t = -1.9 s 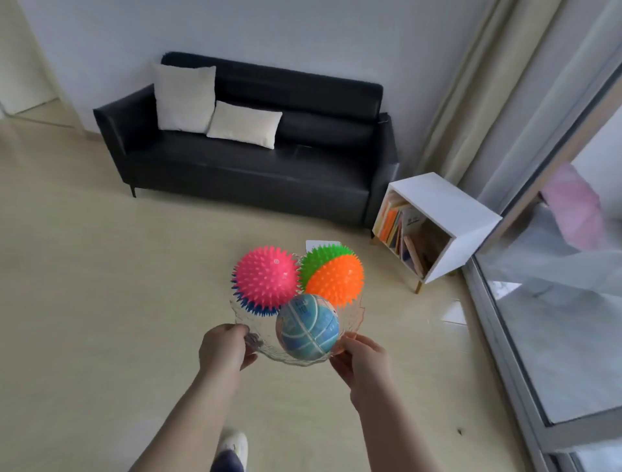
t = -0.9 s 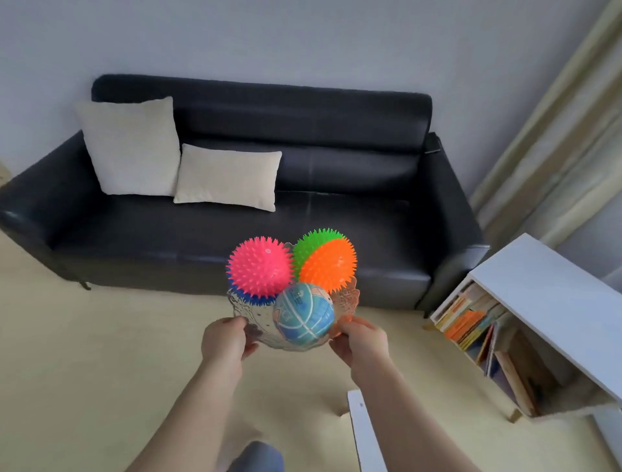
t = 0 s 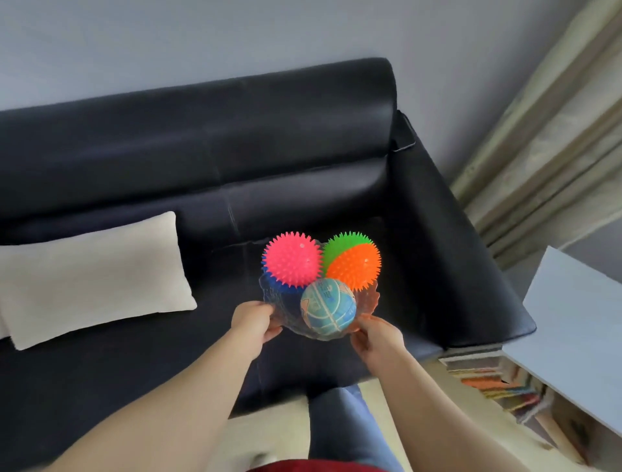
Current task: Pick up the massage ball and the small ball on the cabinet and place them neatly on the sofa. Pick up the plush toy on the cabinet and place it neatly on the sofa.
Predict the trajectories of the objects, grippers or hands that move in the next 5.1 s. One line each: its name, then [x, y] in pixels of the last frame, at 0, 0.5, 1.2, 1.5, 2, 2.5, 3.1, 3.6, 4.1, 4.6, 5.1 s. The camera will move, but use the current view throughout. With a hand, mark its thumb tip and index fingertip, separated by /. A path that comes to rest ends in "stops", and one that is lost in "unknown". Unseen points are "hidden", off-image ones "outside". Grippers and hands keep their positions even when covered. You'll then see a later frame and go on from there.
clear dish with three colorful balls: [321, 286] [355, 245] [361, 238] [368, 236] stops
left hand: [271, 310]/[274, 306] [327, 256]/[329, 252] [347, 245]/[344, 249] [351, 232]/[352, 236] [371, 286]/[378, 290] [484, 448]/outside unknown
right hand: [349, 328]/[353, 316] [377, 268]/[377, 263] [388, 250]/[383, 253] [386, 251]/[381, 255] [436, 351]/[430, 338] outside unknown

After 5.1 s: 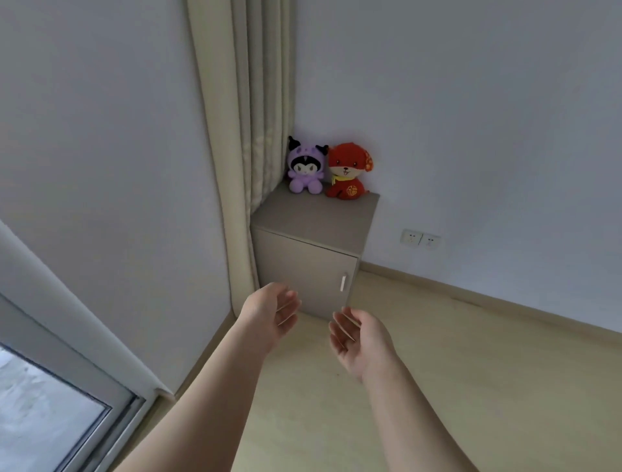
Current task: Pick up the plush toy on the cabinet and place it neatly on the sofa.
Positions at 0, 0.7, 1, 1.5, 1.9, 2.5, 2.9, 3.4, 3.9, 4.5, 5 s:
purple plush toy with black ears: [306, 167] [306, 167] [306, 167] [306, 167] [314, 167] [232, 265] outside outside hidden hidden hidden
red plush dog toy: [348, 171] [348, 171] [348, 171] [348, 171] [347, 166] [269, 219] outside outside hidden hidden hidden
left hand: [287, 286]/[290, 286] [304, 184]/[308, 180] [308, 159]/[311, 157] [332, 151]/[323, 144] [321, 153]/[325, 155] [235, 230]/[251, 233] outside unknown
right hand: [344, 310]/[338, 308] [339, 190]/[337, 187] [343, 168]/[341, 165] [361, 153]/[372, 163] [355, 156]/[355, 159] [269, 207]/[276, 206] [221, 463]/outside outside unknown

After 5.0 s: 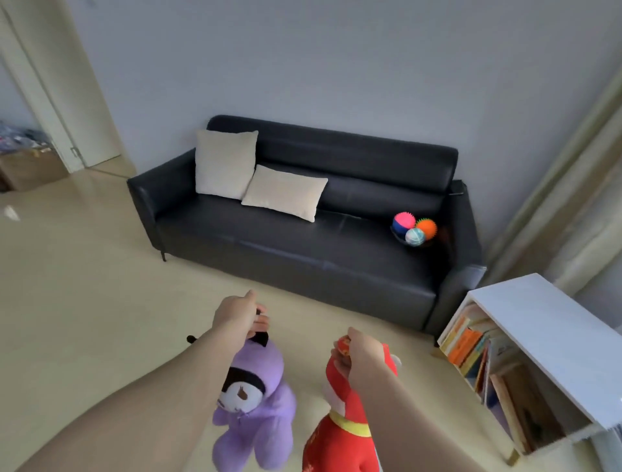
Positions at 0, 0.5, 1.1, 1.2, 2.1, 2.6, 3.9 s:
purple plush toy with black ears: [253, 399] [262, 218] [298, 187] [310, 178] [333, 172] [346, 182] [343, 189]
red plush dog toy: [348, 409] [302, 239] [328, 198] [336, 187] [357, 182] [367, 191] [368, 196]
left hand: [251, 288]/[265, 308] [259, 204]/[265, 213] [299, 163]/[302, 169] [308, 160]/[310, 168] [335, 166]/[335, 172] [349, 183]/[347, 178] [339, 187]/[339, 186]
right hand: [347, 327]/[342, 334] [308, 233]/[306, 236] [335, 183]/[334, 188] [342, 177]/[340, 181] [363, 177]/[359, 177] [365, 184]/[379, 183] [378, 194]/[376, 189]

